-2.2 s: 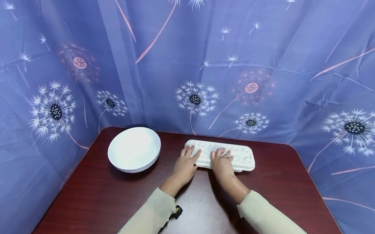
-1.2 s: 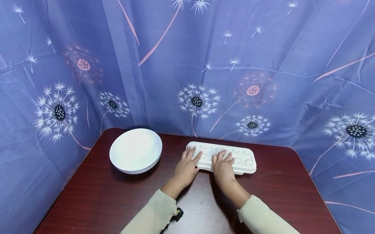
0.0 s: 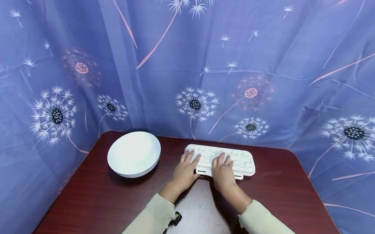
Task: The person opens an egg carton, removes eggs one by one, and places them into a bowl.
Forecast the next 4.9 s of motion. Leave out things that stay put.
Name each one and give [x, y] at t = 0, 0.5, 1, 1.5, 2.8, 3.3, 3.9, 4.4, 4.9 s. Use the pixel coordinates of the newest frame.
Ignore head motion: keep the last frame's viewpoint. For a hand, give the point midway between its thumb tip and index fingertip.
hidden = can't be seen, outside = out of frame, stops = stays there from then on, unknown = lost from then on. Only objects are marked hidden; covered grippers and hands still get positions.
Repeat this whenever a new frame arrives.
left hand: [202, 164] [201, 164] [201, 163] [200, 162] [189, 151] [188, 152] [188, 149] stops
right hand: [219, 166] [220, 165] [222, 165] [226, 165] [253, 160] [254, 158] [255, 154] [254, 153] [252, 153]

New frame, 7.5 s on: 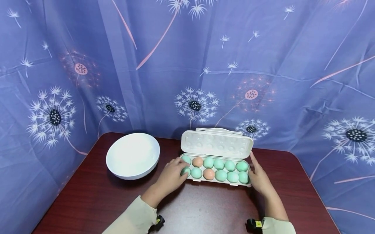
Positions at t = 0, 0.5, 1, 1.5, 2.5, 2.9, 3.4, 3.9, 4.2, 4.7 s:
mint green egg: [186, 172] [186, 172] [186, 171] [187, 169] [182, 161] [174, 155] [156, 147] [149, 149] [147, 153] [146, 159]
left hand: [191, 169] [191, 171] [191, 171] [192, 169] [186, 160] [178, 154] [160, 146] [154, 146] [152, 149] [150, 156]

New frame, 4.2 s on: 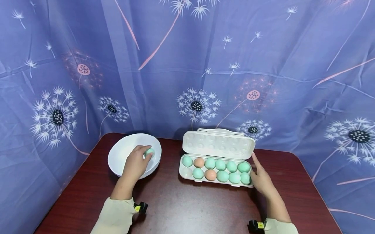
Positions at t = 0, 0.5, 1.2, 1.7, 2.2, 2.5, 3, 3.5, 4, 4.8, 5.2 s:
mint green egg: [149, 153] [148, 159] [148, 162] [147, 162] [148, 164] [148, 163] [144, 158] stops
left hand: [153, 150] [152, 156] [153, 160] [151, 163] [150, 163] [150, 163] [150, 157] [161, 152] [180, 162] [191, 163] [191, 161]

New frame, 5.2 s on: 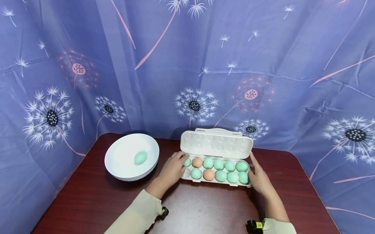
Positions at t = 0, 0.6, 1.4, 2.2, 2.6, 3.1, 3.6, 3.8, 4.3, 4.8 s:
mint green egg: [186, 162] [187, 162] [187, 161] [182, 156] [179, 155] [171, 153] [160, 148] [154, 146] [145, 146] [142, 155]
left hand: [189, 161] [189, 162] [190, 161] [186, 157] [183, 155] [175, 154] [163, 149] [157, 146] [147, 146] [145, 154]

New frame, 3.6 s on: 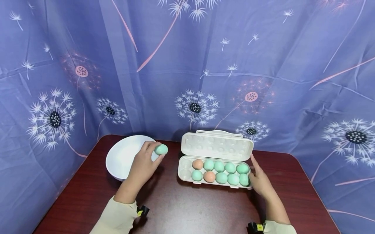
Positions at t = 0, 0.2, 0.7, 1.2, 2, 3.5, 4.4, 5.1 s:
mint green egg: [161, 150] [155, 147] [146, 147] [143, 156] [143, 162] [145, 166] stops
left hand: [164, 150] [158, 148] [148, 148] [146, 155] [146, 162] [148, 165] [154, 153] [176, 159]

